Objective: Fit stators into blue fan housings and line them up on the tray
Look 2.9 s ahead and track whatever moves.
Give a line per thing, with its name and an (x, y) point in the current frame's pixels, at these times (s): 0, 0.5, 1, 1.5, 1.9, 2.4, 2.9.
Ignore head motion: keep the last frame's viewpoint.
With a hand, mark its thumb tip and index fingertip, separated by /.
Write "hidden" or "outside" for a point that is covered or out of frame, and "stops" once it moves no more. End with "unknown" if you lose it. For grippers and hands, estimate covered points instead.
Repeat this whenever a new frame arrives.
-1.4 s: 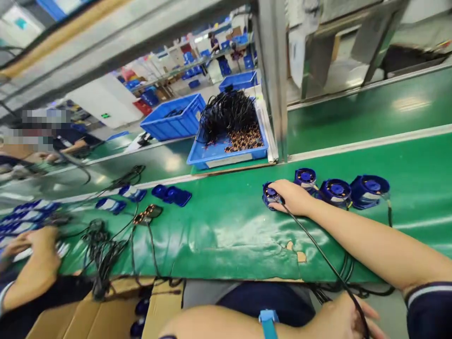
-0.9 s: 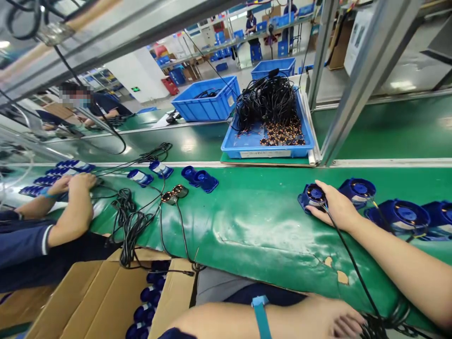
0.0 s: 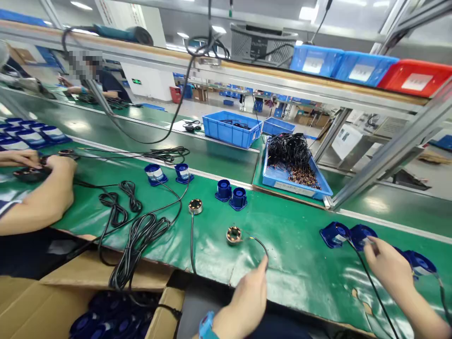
blue fan housing: (239, 198) (239, 198) (236, 199) (242, 206) (247, 209) (259, 210) (263, 212)
copper-wound stator with cable: (234, 235) (263, 249) (250, 230) (242, 224) (256, 229) (270, 223) (292, 213)
left hand: (264, 280)/(267, 257) (274, 298)/(283, 284) (245, 200)/(243, 189) (258, 211)/(254, 195) (256, 213)/(247, 201) (265, 220)/(253, 201) (272, 224)/(259, 208)
right hand: (365, 243)/(363, 236) (263, 269)/(255, 242) (251, 242)/(255, 224) (246, 236)/(250, 237) (256, 238)/(255, 234) unknown

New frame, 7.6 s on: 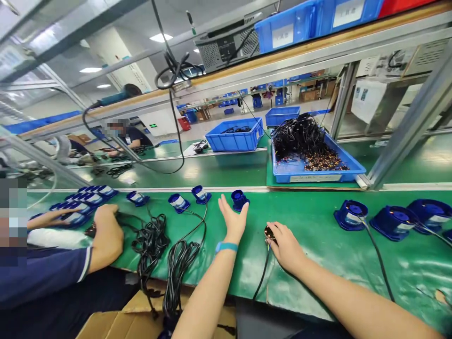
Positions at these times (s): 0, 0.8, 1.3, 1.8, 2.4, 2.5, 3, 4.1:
blue fan housing: (239, 200) (252, 209) (264, 227) (273, 237) (276, 240) (277, 240) (272, 237) (273, 230)
copper-wound stator with cable: (270, 233) (271, 232) (287, 231) (281, 234) (280, 238) (280, 236) (272, 234) (273, 230)
right hand: (271, 239)/(266, 226) (269, 238)/(267, 227) (282, 239)/(282, 222) (281, 240)/(279, 222) (280, 243)/(276, 226) (280, 243)/(275, 226) (279, 248)/(271, 230) (273, 243)/(270, 227)

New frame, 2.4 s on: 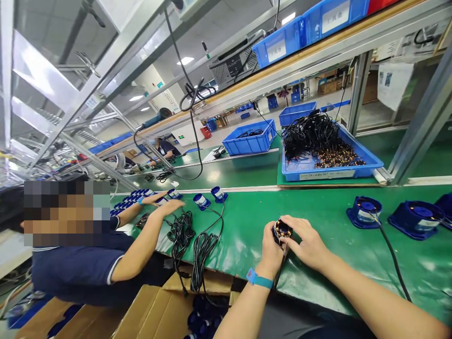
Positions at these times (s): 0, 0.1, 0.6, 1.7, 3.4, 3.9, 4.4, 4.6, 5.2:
blue fan housing: (281, 233) (282, 232) (277, 231) (278, 225) (299, 216) (311, 225) (323, 229) (332, 229) (346, 228)
copper-wound stator with cable: (283, 230) (283, 228) (277, 229) (277, 225) (302, 214) (312, 220) (325, 224) (334, 225) hidden
labelled blue housing with cable: (202, 202) (202, 202) (202, 202) (202, 202) (202, 202) (202, 202) (202, 202) (202, 202) (224, 197)
left hand: (286, 238)/(277, 224) (287, 238)/(277, 224) (287, 236)/(274, 223) (333, 326)/(342, 331) unknown
right hand: (284, 235)/(280, 220) (285, 235)/(280, 220) (286, 241)/(278, 224) (280, 236)/(278, 222) (295, 220)/(300, 208) (306, 228)/(313, 214) (320, 235)/(324, 220) (328, 235)/(332, 220) (351, 234)/(344, 218)

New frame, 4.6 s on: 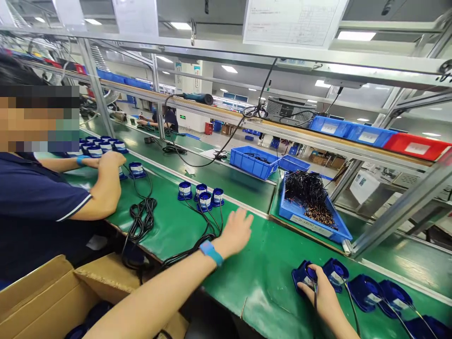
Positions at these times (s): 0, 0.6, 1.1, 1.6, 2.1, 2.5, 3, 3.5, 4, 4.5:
blue fan housing: (304, 277) (314, 281) stops
copper-wound stator with cable: (309, 273) hidden hidden hidden hidden hidden hidden (319, 274) stops
labelled blue housing with cable: (218, 198) (220, 196) (238, 210) (269, 236) (255, 231) (254, 232) (250, 232) (263, 240) (274, 249) (273, 247)
labelled blue housing with cable: (205, 202) (208, 199) (225, 213) (249, 237) (248, 239) (246, 239) (244, 238) (257, 243) hidden hidden
labelled blue housing with cable: (201, 191) (201, 191) (201, 191) (201, 191) (201, 190) (203, 192) (215, 199) (244, 219) (260, 231) (260, 231)
labelled blue housing with cable: (185, 191) (185, 191) (185, 191) (185, 191) (184, 190) (188, 189) (201, 195) (229, 213) (241, 224) (241, 224)
left hand: (246, 232)/(251, 219) (214, 205)/(219, 193) (230, 220)/(238, 207) (260, 251)/(269, 231) (198, 202)/(203, 189) (192, 199)/(196, 185) (203, 203)/(212, 193) (227, 220)/(241, 214) (209, 202)/(220, 193) (215, 205)/(223, 196)
right hand: (301, 280)/(306, 268) (318, 287)/(316, 270) (307, 276)/(304, 266) (286, 256)/(282, 239) (258, 239)/(254, 225) (256, 240)/(252, 225) (252, 240)/(251, 227) (267, 245)/(267, 241) (277, 255)/(279, 253) (276, 257)/(277, 252)

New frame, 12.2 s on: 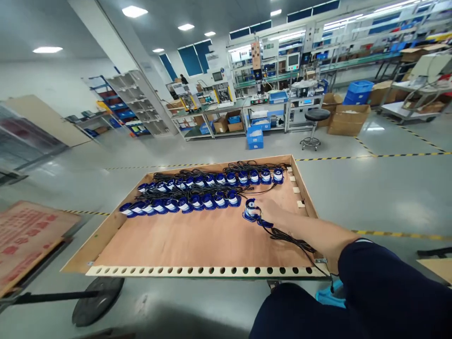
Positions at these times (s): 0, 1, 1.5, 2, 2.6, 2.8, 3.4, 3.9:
pair of blue housings with cables: (253, 212) (276, 193) (280, 194) stops
pair of blue housings with cables: hidden hidden hidden (220, 169) (256, 208) (258, 206) (240, 199) (256, 198)
right hand: (253, 213)/(256, 213) (283, 196)/(280, 189) (248, 207)/(248, 208) (234, 259)/(227, 278) (255, 187)/(261, 180) (245, 169)/(248, 160) (220, 191)/(224, 184) (289, 193)/(292, 187)

